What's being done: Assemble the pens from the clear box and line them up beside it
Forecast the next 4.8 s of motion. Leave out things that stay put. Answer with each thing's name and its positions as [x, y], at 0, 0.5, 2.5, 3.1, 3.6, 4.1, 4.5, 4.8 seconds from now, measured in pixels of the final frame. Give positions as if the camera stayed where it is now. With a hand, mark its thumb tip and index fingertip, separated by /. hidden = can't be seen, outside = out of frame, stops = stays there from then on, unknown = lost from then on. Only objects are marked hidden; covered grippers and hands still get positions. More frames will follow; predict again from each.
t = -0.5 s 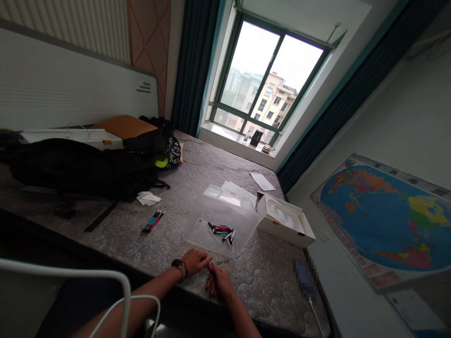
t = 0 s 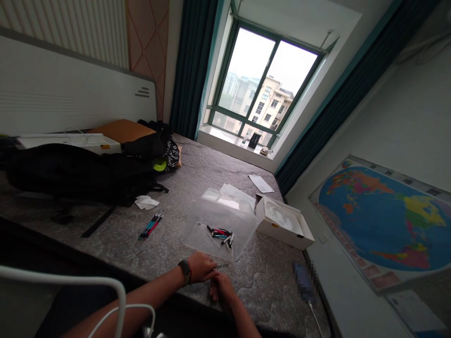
red pen: [207, 271] [206, 271] [181, 246] [198, 267] [202, 270] [233, 239] stops
left hand: [218, 273]/[211, 273] [199, 263]/[198, 271] [182, 246]/[179, 256] [205, 269]/[203, 268] [203, 266]/[203, 263] [198, 259]/[198, 253] [205, 260]/[198, 260] [226, 243]/[224, 238]
right hand: [213, 269]/[210, 285] [212, 264]/[210, 282] [220, 267]/[218, 277] [209, 276]/[209, 273] [207, 279]/[210, 282] [229, 264]/[227, 273] [237, 284]/[240, 275] [239, 285]/[239, 274]

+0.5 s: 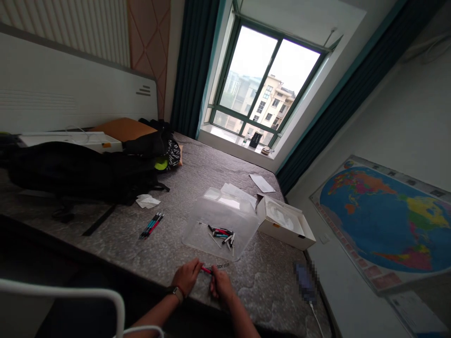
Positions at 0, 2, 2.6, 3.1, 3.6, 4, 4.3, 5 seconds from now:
red pen: [206, 269] [182, 245] [199, 266] [203, 269] [233, 238] stops
left hand: [200, 262]/[199, 270] [183, 245]/[180, 255] [206, 268]/[203, 267] [204, 265]/[204, 261] [199, 258]/[199, 252] [206, 259]/[199, 259] [227, 242]/[225, 237] [171, 236]/[170, 237]
right hand: [213, 263]/[211, 281] [220, 266]/[219, 276] [210, 274]/[210, 272] [207, 278]/[211, 281] [230, 263]/[228, 272] [238, 283]/[241, 274] stops

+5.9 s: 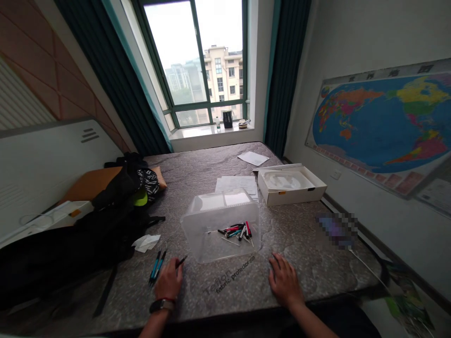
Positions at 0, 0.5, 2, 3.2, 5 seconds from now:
red pen: [180, 264] [232, 272] [230, 275] [229, 276] [225, 270]
left hand: [182, 262]/[182, 262] [227, 277]/[232, 275] [230, 279]/[230, 273] [230, 280]/[231, 274] [215, 261]/[213, 263]
right hand: [273, 271]/[269, 259] [249, 267]/[250, 275] [232, 265]/[236, 279] [231, 267]/[236, 277] [238, 266]/[238, 280]

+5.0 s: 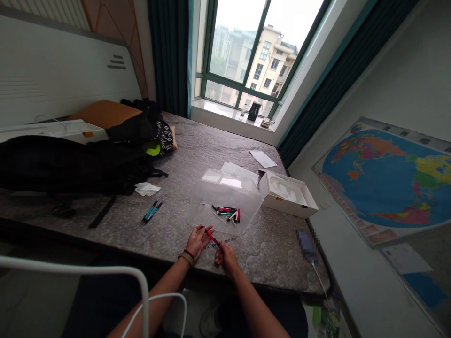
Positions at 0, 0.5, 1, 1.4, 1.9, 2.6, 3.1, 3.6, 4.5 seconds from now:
red pen: [212, 238] [210, 240] [211, 241] [211, 240] [214, 244] [215, 245] [217, 244] [214, 248] [211, 247]
left hand: [206, 227]/[203, 229] [203, 231]/[199, 232] [203, 232]/[200, 233] [206, 232]/[200, 234] [209, 236]/[203, 239] [209, 239]/[204, 242] [209, 242]/[205, 242] [209, 236]/[207, 236] [209, 251]/[207, 249]
right hand: [222, 239]/[217, 250] [219, 242]/[218, 249] [220, 242]/[218, 251] [222, 243]/[221, 248] [225, 246]/[222, 255] [238, 237]/[236, 245] [228, 248]/[226, 255] [219, 252]/[218, 258] [215, 241]/[212, 254]

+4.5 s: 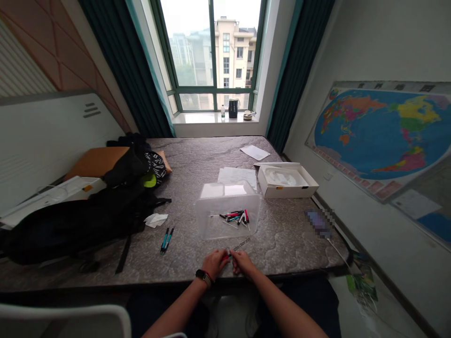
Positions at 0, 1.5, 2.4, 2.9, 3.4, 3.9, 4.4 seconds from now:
red pen: [229, 254] [228, 253] [225, 253] [226, 252] [227, 254] [223, 250] [213, 240]
white pen refill: hidden hidden hidden hidden hidden [244, 247] [231, 254]
black pen grip tip: hidden hidden hidden hidden hidden [256, 247] [244, 253]
left hand: [228, 259]/[226, 257] [226, 252]/[225, 261] [226, 255]/[222, 255] [222, 245]/[219, 261] [222, 246]/[218, 262] [220, 245]/[219, 257] [218, 244]/[216, 247]
right hand: [230, 248]/[232, 260] [233, 248]/[234, 255] [234, 248]/[235, 255] [235, 249]/[236, 254] [233, 252]/[235, 254] [255, 247]/[257, 247] [244, 253]/[244, 252]

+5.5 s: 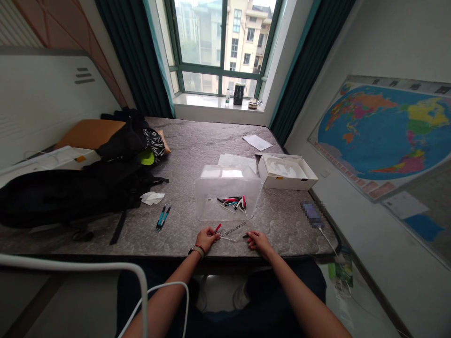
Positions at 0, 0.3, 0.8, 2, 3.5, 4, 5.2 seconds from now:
red pen: [217, 228] [214, 227] [214, 227] [206, 223] [230, 228] [222, 228] [217, 225]
white pen refill: [227, 238] [224, 235] [224, 234] [235, 208] hidden hidden hidden
black pen grip tip: [246, 237] [245, 219] hidden hidden hidden hidden hidden
left hand: [221, 234]/[214, 235] [220, 232]/[212, 233] [220, 233]/[212, 233] [216, 227]/[212, 230] [222, 233]/[220, 232] [219, 229]/[216, 230] [214, 225]/[211, 227]
right hand: [247, 232]/[247, 234] [244, 218]/[245, 214] [229, 234]/[230, 236] [231, 209]/[233, 208] [234, 227]/[233, 228] [235, 226]/[231, 228] [225, 233]/[226, 233]

